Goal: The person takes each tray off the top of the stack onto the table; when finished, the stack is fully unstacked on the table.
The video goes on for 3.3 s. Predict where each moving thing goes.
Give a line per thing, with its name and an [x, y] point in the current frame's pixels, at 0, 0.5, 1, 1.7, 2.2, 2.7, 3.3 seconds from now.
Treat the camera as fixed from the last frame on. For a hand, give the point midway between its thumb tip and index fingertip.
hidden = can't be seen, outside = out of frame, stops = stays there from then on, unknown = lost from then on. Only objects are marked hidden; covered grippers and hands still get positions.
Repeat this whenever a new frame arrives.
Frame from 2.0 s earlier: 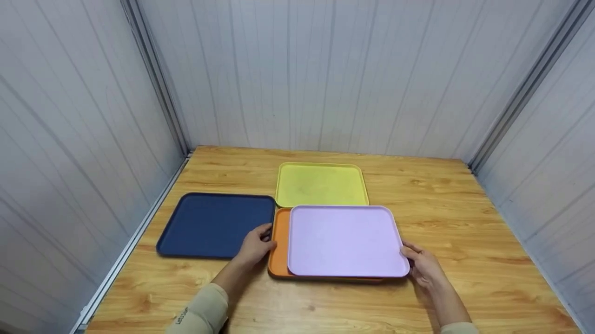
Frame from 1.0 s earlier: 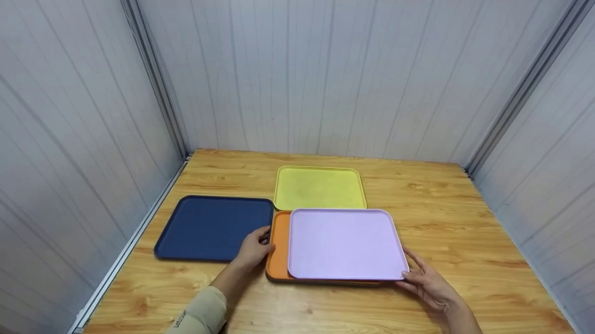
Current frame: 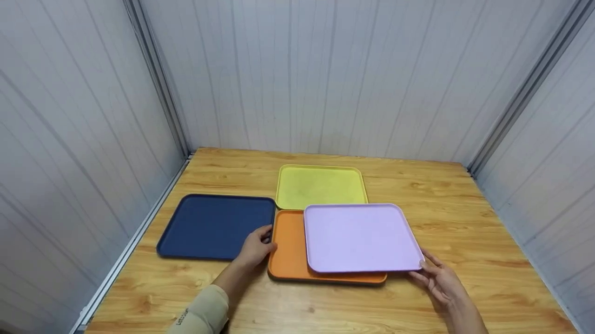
light purple tray: [361, 238] [374, 232] [383, 228] [393, 225] [401, 221] [406, 221] [417, 216]
right hand: [417, 253] [428, 253] [438, 250] [444, 249] [454, 244] [455, 245] [465, 240]

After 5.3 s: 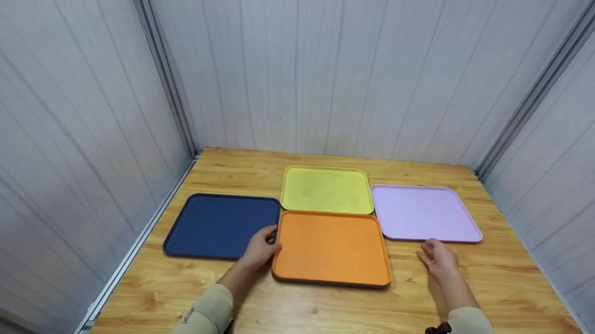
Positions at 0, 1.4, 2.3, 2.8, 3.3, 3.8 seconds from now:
orange tray: [331, 247] [331, 246] [334, 247] [339, 247] [353, 248] [359, 248]
right hand: [422, 238] [379, 245] [381, 247] [388, 247] [401, 247] [409, 251]

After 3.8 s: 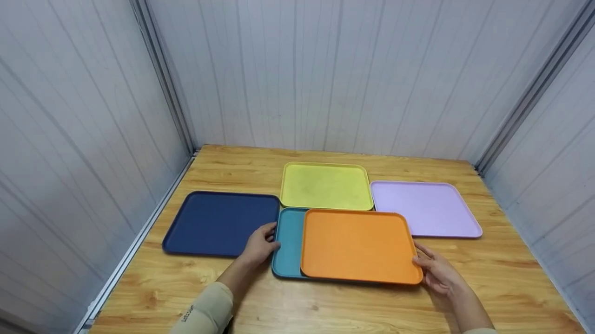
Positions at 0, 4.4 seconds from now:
orange tray: [359, 245] [453, 281]

